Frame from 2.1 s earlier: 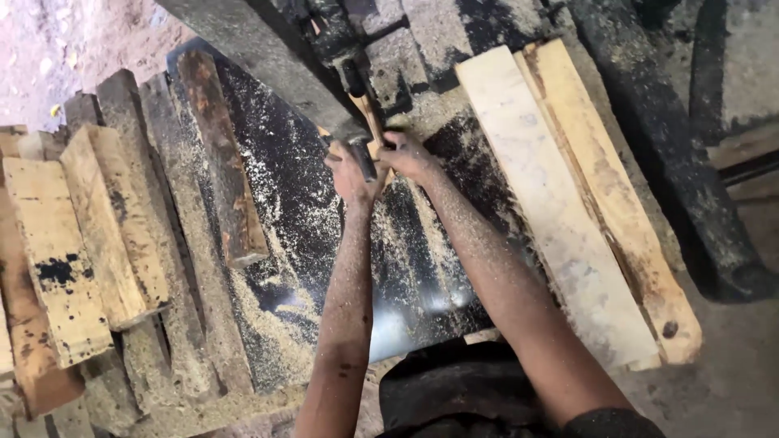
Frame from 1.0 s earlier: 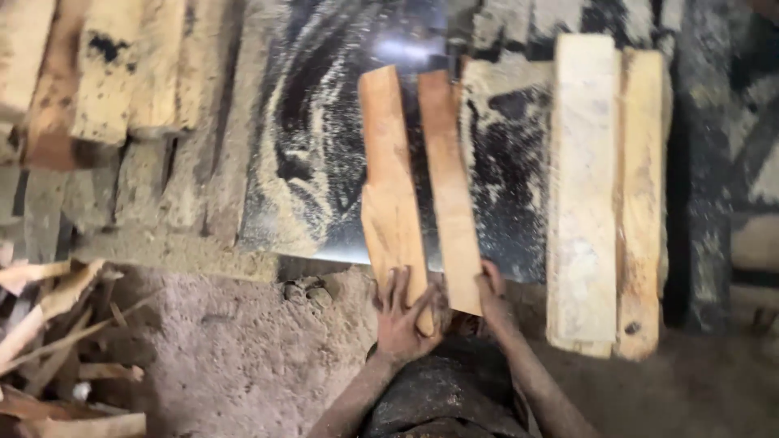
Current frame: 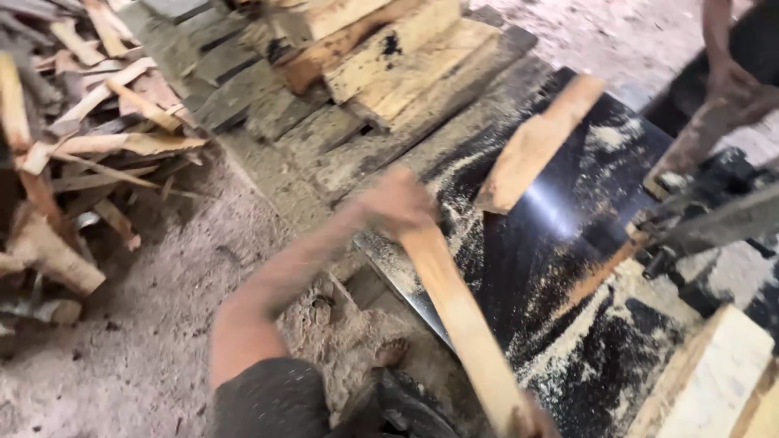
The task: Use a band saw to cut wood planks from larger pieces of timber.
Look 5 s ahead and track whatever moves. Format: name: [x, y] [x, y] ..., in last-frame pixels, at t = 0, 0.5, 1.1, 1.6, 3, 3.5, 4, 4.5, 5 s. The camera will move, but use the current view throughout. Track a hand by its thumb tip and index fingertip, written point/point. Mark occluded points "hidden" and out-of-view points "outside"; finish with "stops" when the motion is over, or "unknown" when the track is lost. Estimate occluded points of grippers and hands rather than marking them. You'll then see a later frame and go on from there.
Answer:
irregular orange timber piece with a bulging edge: [536, 144] [536, 144] [536, 144] [536, 144] [536, 144] [536, 144] [536, 144] [536, 144] [581, 286]
bark-faced timber slab: [699, 137] [699, 137] [699, 137] [588, 215] [326, 423] outside [171, 58] hidden hidden
left hand: [411, 228]/[432, 192] [341, 230]/[334, 218] [481, 297]/[460, 300] [483, 295]/[467, 298] [339, 369]/[340, 359] outside [169, 136]/[176, 133] [476, 322]/[470, 286] [587, 319]/[573, 246]
right hand: [529, 432]/[542, 413] [538, 360]/[543, 356] [566, 308]/[563, 330] [543, 270]/[599, 288] outside unknown

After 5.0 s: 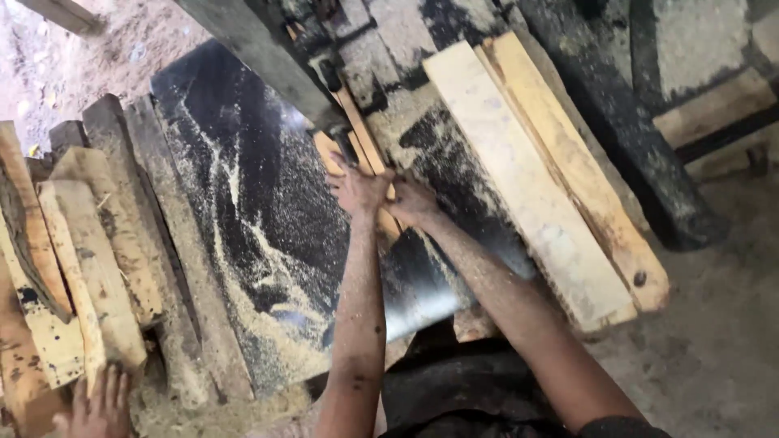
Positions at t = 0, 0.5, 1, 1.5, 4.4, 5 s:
irregular orange timber piece with a bulging edge: [362, 168] [355, 212] [321, 266] [183, 146] stops
straight orange-tan plank: hidden hidden [377, 284] [424, 267] [442, 272] [442, 272]
left hand: [394, 174]/[325, 157] [405, 264]/[339, 239] [393, 311]/[347, 288] [333, 243]/[307, 230] [293, 307]/[266, 307] [291, 307]/[272, 301]
right hand: [374, 203]/[391, 184] [388, 292]/[403, 259] [462, 334]/[482, 293] [499, 328]/[549, 276] unknown

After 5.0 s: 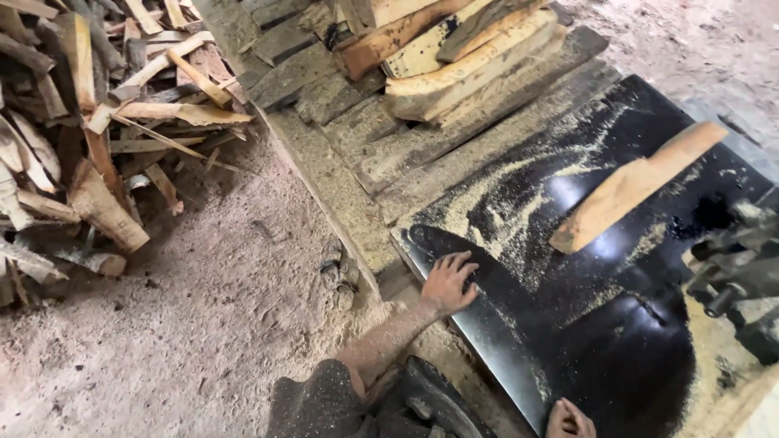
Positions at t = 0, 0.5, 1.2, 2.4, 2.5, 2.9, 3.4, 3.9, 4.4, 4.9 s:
left hand: [475, 281]/[471, 260] [476, 284]/[476, 265] [471, 285]/[472, 269] [467, 283]/[471, 268] [468, 283]/[471, 267] [467, 282]/[469, 266] [467, 281]/[470, 265] [466, 280]/[469, 264] [494, 263]/[478, 221] [520, 371]/[537, 341]

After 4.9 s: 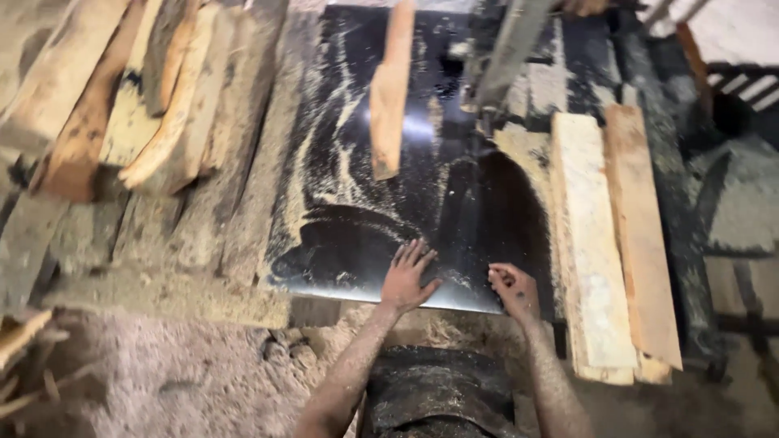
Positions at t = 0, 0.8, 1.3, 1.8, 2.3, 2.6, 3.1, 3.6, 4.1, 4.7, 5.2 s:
left hand: [441, 282]/[432, 250] [427, 270]/[423, 254] [426, 270]/[423, 254] [426, 269]/[422, 255] [430, 277]/[425, 254] stops

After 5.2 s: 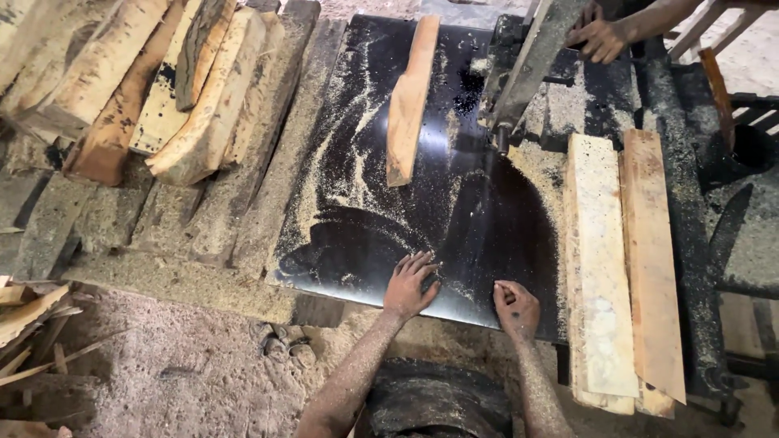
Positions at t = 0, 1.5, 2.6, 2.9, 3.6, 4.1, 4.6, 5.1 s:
left hand: [436, 283]/[435, 265] [437, 282]/[435, 264] [436, 288]/[439, 281] stops

